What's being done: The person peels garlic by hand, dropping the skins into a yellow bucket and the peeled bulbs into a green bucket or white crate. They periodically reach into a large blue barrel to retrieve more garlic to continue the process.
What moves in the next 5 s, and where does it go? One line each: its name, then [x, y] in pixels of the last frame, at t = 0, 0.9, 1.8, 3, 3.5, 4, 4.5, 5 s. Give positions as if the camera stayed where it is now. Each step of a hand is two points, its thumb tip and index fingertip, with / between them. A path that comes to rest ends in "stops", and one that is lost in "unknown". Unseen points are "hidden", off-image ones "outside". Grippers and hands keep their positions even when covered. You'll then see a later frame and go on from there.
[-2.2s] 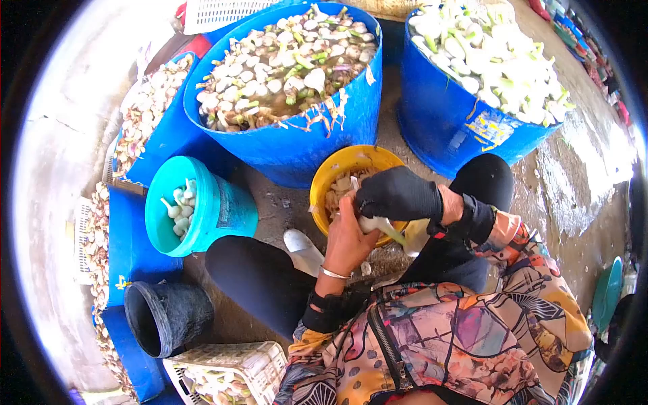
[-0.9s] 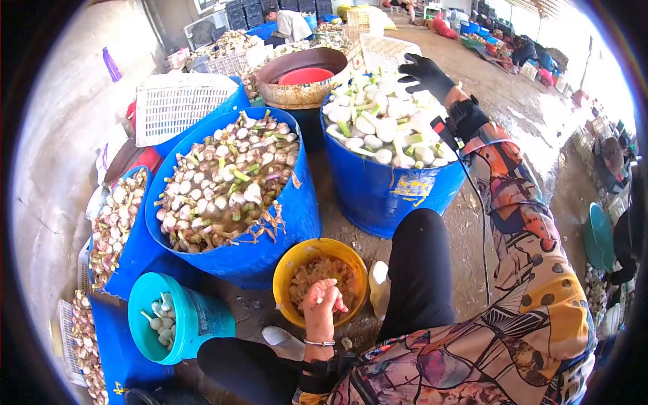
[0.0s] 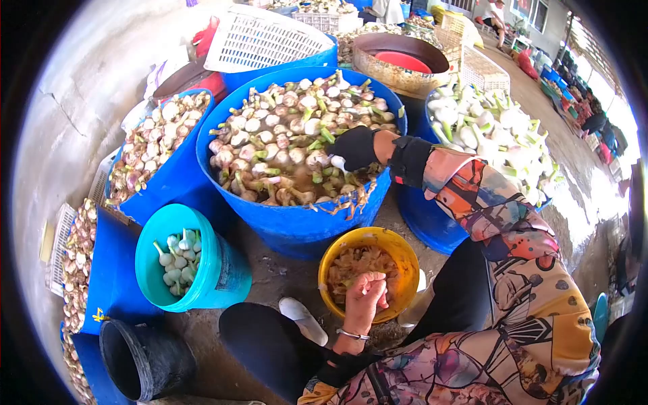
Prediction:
small garlic bulb with stem: [337, 162] [377, 270] [378, 279] [380, 288] [378, 281] stops
left hand: [382, 282]/[384, 277] [380, 282]/[369, 264] [383, 288]/[369, 268] [363, 288]/[362, 280] [390, 292]/[371, 273] [370, 296]/[368, 283] [366, 294]/[366, 288] [368, 294]/[363, 290]
right hand: [347, 168]/[334, 154] [388, 264]/[375, 255] [380, 266]/[376, 263] [389, 279]/[371, 285] [381, 286]/[368, 274] [376, 297]/[369, 292] [379, 293]/[371, 286] [375, 280]/[369, 281]

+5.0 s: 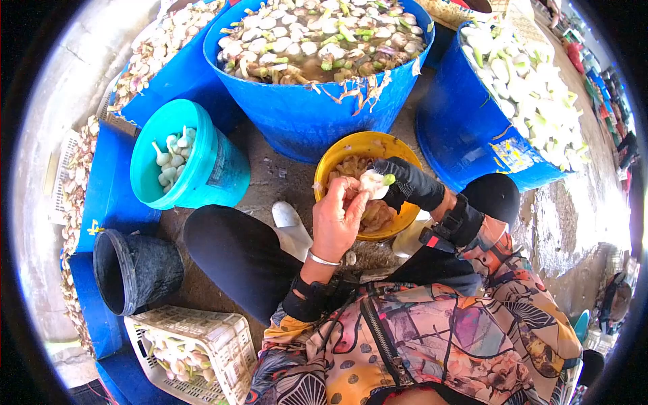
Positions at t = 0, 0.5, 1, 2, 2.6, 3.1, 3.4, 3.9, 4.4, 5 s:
small garlic bulb with stem: [374, 184] [375, 190] [162, 106] hidden hidden hidden hidden hidden hidden hidden
garlic bulb with pale stem: hidden hidden hidden [329, 55] [370, 182] [370, 186] [369, 192] [371, 185] [374, 189] [377, 198]
left hand: [362, 194]/[357, 188] [340, 186]/[342, 190] [375, 211]/[373, 202] [345, 177]/[344, 167] [373, 193]/[371, 176] [376, 196]/[365, 174] [343, 189]/[381, 189] [361, 186]/[372, 180] [357, 181]/[377, 186] [387, 212]/[372, 172]
right hand: [373, 181]/[367, 182] [382, 184]/[363, 185] [186, 115]/[185, 118] [333, 34]/[322, 30] [393, 181]/[377, 166] [392, 186]/[377, 177] [399, 177]/[386, 160] [382, 180]/[373, 166] [390, 174]/[379, 162] [399, 153]/[394, 139]

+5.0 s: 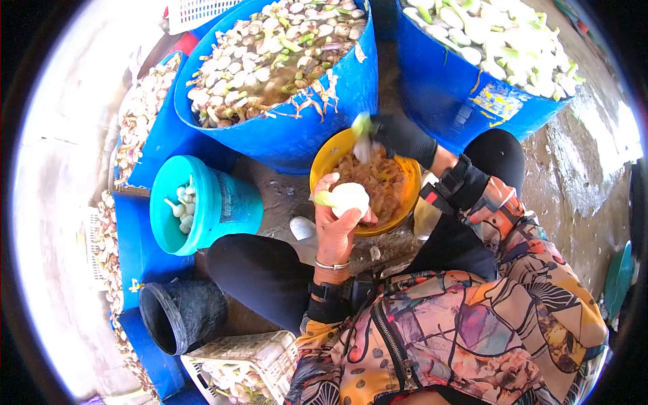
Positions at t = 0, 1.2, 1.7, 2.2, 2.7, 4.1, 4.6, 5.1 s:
garlic bulb with pale stem: [348, 199] [342, 195] [311, 209] [326, 192] [483, 31] hidden hidden hidden
large garlic bulb with green stem: hidden hidden hidden hidden hidden hidden [269, 47] [319, 138]
small paring knife: hidden [360, 217] [355, 204] [350, 192] hidden hidden hidden hidden
left hand: [360, 211]/[338, 175] [338, 191]/[335, 176] [289, 202]/[310, 185] [308, 186]/[327, 168] [364, 188]/[366, 178] [341, 191]/[348, 187] [325, 184]/[331, 179] [328, 183]/[329, 160]
right hand: [369, 144]/[362, 132] [374, 219]/[373, 215] [394, 175]/[388, 164] [349, 194]/[339, 172] [481, 43]/[486, 17] [308, 30]/[305, 23] [280, 50]/[285, 36] [310, 97]/[318, 92]

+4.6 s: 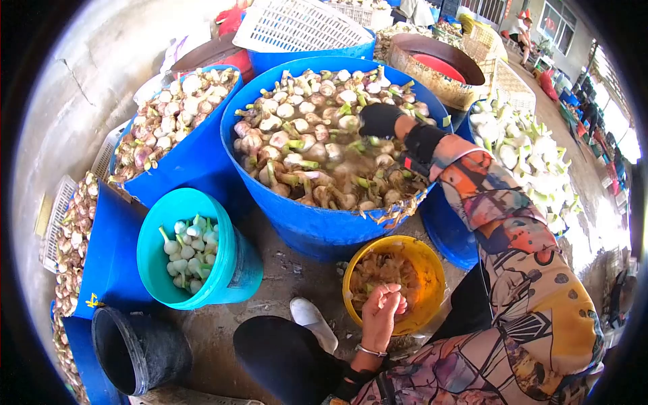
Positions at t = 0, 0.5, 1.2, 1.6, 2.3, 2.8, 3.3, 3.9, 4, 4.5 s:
large garlic bulb with green stem: [350, 124] [430, 263] [410, 297] [417, 301] [414, 305] [413, 300] [416, 301] [422, 313] [417, 310] [418, 305]
left hand: [397, 294]/[400, 289] [415, 299]/[407, 274] [417, 299]/[404, 282] [407, 300]/[422, 293] [398, 295]/[425, 300] [406, 295]/[408, 284] [417, 300]/[414, 288] [428, 318]/[416, 289] [427, 315]/[411, 288] [424, 314]/[412, 282]
right hand: [362, 133]/[368, 119] [440, 227]/[441, 222] [429, 302]/[423, 295] [434, 290]/[422, 283] [418, 290]/[413, 284] [427, 283]/[416, 280] [419, 289]/[412, 279] [442, 242]/[435, 242] [428, 264]/[422, 257] [422, 303]/[411, 285]

